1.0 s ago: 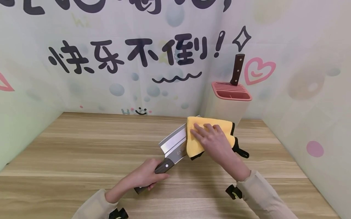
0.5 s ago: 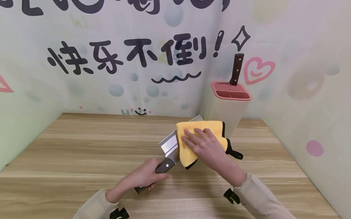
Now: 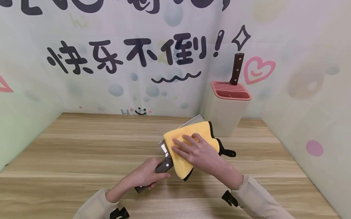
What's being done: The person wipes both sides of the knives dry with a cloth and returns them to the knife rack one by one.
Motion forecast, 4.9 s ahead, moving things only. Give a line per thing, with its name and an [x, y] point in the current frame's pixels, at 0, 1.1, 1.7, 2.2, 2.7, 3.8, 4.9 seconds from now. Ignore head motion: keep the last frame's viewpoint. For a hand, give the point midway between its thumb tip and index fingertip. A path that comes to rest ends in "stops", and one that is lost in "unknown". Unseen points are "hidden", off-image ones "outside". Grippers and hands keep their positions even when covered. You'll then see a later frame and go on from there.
steel cleaver with dark handle: [167, 154] [168, 154] [173, 151] [173, 151] [172, 151] [173, 151] [165, 167]
yellow cloth with black trim: [190, 147] [190, 145] [201, 138] [209, 132] [213, 130] [203, 138] [185, 148]
right hand: [179, 149] [179, 145] [190, 135] [197, 130] [202, 130] [190, 135] [174, 149]

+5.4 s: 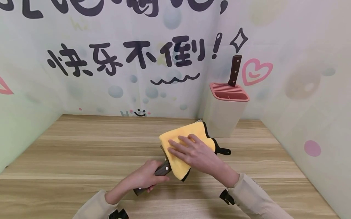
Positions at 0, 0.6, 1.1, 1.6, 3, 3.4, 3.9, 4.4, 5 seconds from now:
steel cleaver with dark handle: [166, 164] [171, 153] [172, 152] [171, 151] [170, 151] [165, 154] [164, 159] [167, 152] [171, 150]
yellow cloth with black trim: [186, 147] [197, 142] [205, 137] [212, 134] [196, 144] [189, 149] [186, 150] [191, 147] [204, 138]
right hand: [176, 149] [185, 141] [193, 135] [200, 131] [183, 142] [177, 149] [175, 152] [180, 146] [193, 135]

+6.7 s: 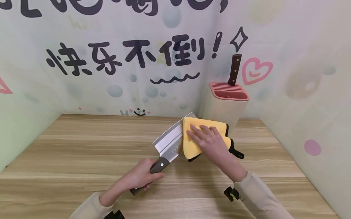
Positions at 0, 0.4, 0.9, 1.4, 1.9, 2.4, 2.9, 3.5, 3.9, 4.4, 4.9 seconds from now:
steel cleaver with dark handle: [169, 148] [169, 148] [164, 151] [161, 154] [164, 149] [168, 146] [168, 147] [168, 147] [171, 148] [168, 150] [163, 155]
yellow cloth with black trim: [206, 137] [198, 143] [189, 150] [187, 152] [191, 149] [202, 142] [211, 137] [213, 135] [206, 138] [194, 145] [187, 148]
right hand: [193, 134] [186, 141] [178, 150] [176, 154] [181, 150] [192, 140] [201, 134] [201, 134] [195, 136] [183, 144] [176, 149]

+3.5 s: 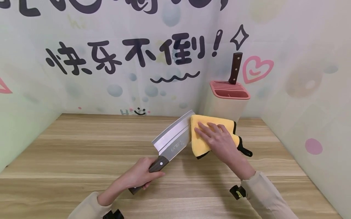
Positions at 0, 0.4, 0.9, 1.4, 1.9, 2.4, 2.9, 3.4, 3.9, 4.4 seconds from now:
steel cleaver with dark handle: [168, 146] [171, 148] [169, 149] [164, 154] [166, 165] [166, 157] [172, 151] stops
yellow cloth with black trim: [213, 134] [207, 137] [195, 144] [187, 147] [185, 144] [187, 144] [198, 137] [209, 132] [213, 130] [207, 134]
right hand: [202, 133] [195, 135] [183, 143] [176, 149] [174, 146] [177, 145] [186, 136] [198, 129] [202, 128] [194, 132]

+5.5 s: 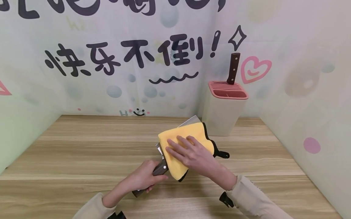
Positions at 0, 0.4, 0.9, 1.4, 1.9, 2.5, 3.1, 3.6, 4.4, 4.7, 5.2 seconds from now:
steel cleaver with dark handle: [163, 158] [165, 154] [171, 151] [171, 151] [172, 150] [172, 150] [166, 152] [163, 156] [168, 147] stops
yellow cloth with black trim: [185, 148] [188, 146] [200, 138] [208, 133] [211, 132] [202, 139] [191, 147] [188, 149] [196, 142] [202, 138] [210, 132]
left hand: [165, 177] [165, 177] [164, 178] [163, 177] [164, 177] [165, 176] [167, 175] [167, 175] [161, 169] stops
right hand: [173, 149] [177, 146] [189, 136] [197, 131] [200, 130] [190, 137] [179, 146] [176, 150] [184, 141] [190, 136] [200, 130]

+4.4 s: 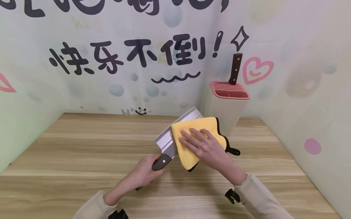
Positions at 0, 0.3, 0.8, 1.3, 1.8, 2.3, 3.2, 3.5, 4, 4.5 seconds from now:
yellow cloth with black trim: [197, 141] [204, 137] [212, 131] [217, 130] [216, 128] [212, 123] [195, 138] [189, 143] [189, 143] [196, 137]
left hand: [163, 167] [163, 166] [161, 168] [158, 163] [161, 162] [162, 163] [166, 158] [168, 159] [168, 160] [165, 163]
right hand: [186, 140] [192, 135] [202, 129] [207, 128] [209, 129] [209, 123] [184, 136] [178, 144] [177, 145] [185, 135]

